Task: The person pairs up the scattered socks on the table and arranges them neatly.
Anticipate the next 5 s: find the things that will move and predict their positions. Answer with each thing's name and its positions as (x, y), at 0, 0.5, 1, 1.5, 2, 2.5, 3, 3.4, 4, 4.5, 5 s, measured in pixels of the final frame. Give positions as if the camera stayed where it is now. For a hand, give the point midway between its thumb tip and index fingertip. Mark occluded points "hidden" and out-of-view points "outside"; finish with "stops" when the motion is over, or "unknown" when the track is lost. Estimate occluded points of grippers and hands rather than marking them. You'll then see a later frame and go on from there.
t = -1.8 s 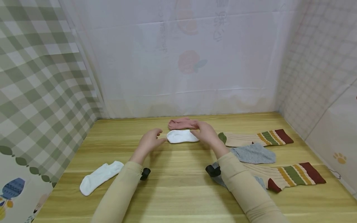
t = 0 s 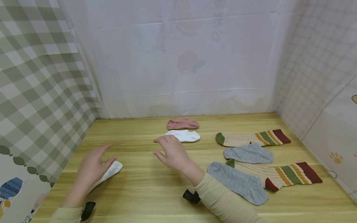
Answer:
white ankle sock: (107, 174) (107, 174) (107, 174) (107, 174) (102, 175) (104, 174) (110, 170) (116, 168) (121, 163) (125, 158) (133, 156)
left hand: (115, 153) (100, 159) (92, 168) (93, 174) (93, 178) (94, 176) (100, 173) (106, 171) (109, 164) (116, 158) (121, 155)
right hand: (157, 148) (146, 152) (140, 156) (136, 159) (132, 162) (131, 165) (132, 165) (132, 165) (137, 158) (143, 154) (149, 152)

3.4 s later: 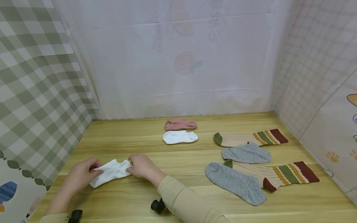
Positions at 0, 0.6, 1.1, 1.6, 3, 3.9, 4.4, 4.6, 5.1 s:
white ankle sock: (111, 171) (115, 167) (120, 161) (128, 159) (152, 150) (172, 138) (178, 131) (179, 132) (180, 134)
left hand: (103, 173) (106, 166) (113, 159) (118, 157) (142, 148) (160, 135) (167, 128) (168, 128) (169, 131)
right hand: (130, 166) (134, 160) (140, 155) (147, 153) (170, 145) (188, 135) (196, 131) (198, 131) (200, 134)

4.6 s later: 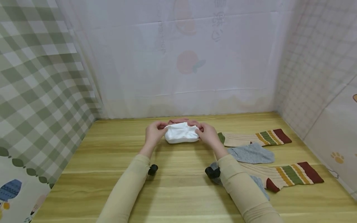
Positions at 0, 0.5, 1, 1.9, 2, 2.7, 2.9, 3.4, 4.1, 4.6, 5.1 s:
left hand: (171, 127) (171, 130) (171, 132) (168, 132) (167, 132) (167, 132) (170, 134) (176, 142) (191, 151) (206, 155) (214, 151)
right hand: (200, 131) (202, 134) (201, 135) (205, 135) (205, 133) (205, 132) (206, 133) (210, 134) (217, 142) (227, 143) (241, 148)

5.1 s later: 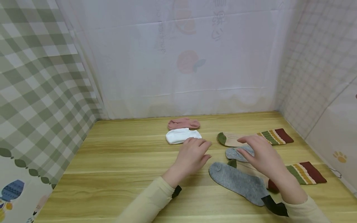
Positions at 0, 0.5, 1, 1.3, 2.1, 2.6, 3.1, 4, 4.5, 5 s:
gray ankle sock: (239, 181) (239, 181) (239, 181) (239, 181) (240, 183) (238, 176) (231, 167) (208, 153) (194, 150) (187, 150)
left hand: (214, 151) (218, 153) (222, 158) (221, 161) (222, 168) (218, 163) (211, 157) (189, 145) (178, 144) (172, 146)
right hand: (242, 148) (252, 160) (259, 173) (260, 181) (261, 184) (258, 175) (250, 164) (226, 147) (212, 144) (204, 143)

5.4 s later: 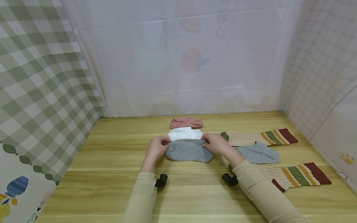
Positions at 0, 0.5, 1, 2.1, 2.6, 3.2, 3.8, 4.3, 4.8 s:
left hand: (173, 145) (171, 146) (171, 146) (172, 144) (181, 143) (196, 146) (213, 149) (222, 152) (232, 150)
right hand: (206, 144) (205, 145) (206, 144) (212, 143) (215, 145) (221, 147) (236, 144) (251, 141) (264, 140)

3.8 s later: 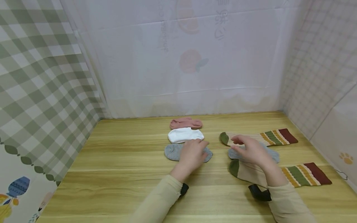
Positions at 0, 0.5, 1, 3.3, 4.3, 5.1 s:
gray ankle sock: (272, 155) (272, 155) (272, 155) (251, 154) (251, 151) (244, 146)
left hand: (212, 150) (221, 152) (231, 150) (237, 151) (232, 148) (222, 143)
right hand: (235, 144) (250, 141) (263, 140) unknown

